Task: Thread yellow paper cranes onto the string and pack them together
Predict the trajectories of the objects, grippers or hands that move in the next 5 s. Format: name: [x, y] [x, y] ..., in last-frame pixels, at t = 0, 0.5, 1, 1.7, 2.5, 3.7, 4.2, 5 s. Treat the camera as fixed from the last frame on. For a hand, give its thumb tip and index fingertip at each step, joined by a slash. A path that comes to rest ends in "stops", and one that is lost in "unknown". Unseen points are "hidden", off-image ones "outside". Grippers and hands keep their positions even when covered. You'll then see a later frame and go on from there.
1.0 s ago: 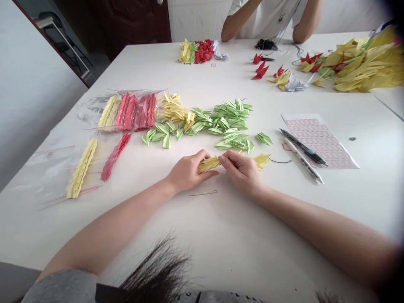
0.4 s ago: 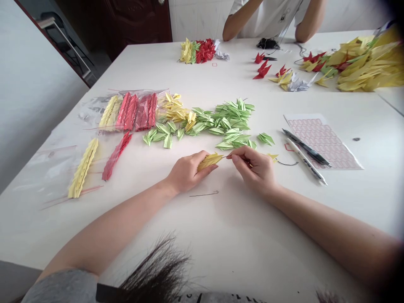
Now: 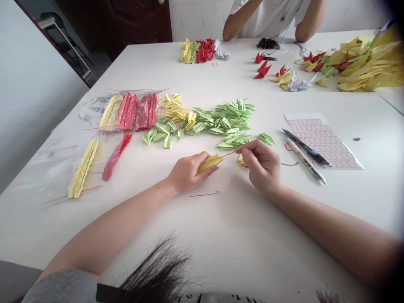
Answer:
stack of folded yellow paper cranes: [209, 162] [210, 163] [210, 167] [211, 154] [210, 158] [218, 159] [218, 159] [215, 153]
dark string with threaded yellow cranes: [244, 160] [243, 160] [257, 163] [255, 160] stops
left hand: [219, 167]/[209, 166] [220, 168]/[208, 169] [221, 172]/[212, 168] [210, 151]/[204, 148] [212, 155]/[209, 151] [213, 168]/[210, 153] [214, 168]/[210, 154] [212, 162]/[207, 148]
right hand: [240, 149]/[240, 156] [244, 148]/[242, 154] [224, 166]/[223, 153] [222, 160]/[222, 151] [219, 164]/[221, 158] [222, 166]/[220, 154] [221, 166]/[220, 155] [222, 162]/[223, 144]

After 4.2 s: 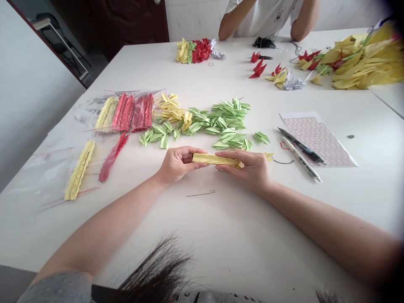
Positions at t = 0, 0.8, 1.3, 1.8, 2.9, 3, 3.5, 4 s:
stack of folded yellow paper cranes: [213, 159] [211, 153] [211, 152] [208, 149] [206, 158] [206, 158] [206, 162] [206, 166]
dark string with threaded yellow cranes: [254, 160] [251, 159] [242, 160] [237, 164] [250, 158] [251, 160] [255, 161] [257, 162]
left hand: [210, 168]/[206, 154] [207, 162]/[202, 148] [207, 161]/[201, 147] [206, 158]/[199, 145] [207, 156]/[205, 150] [208, 157]/[204, 148] [210, 162]/[207, 150] [214, 168]/[209, 156]
right hand: [216, 165]/[215, 155] [218, 162]/[219, 144] [220, 161]/[222, 142] [230, 148]/[223, 143] [212, 165]/[213, 151] [210, 164]/[212, 152] [208, 168]/[208, 155] [206, 172]/[207, 164]

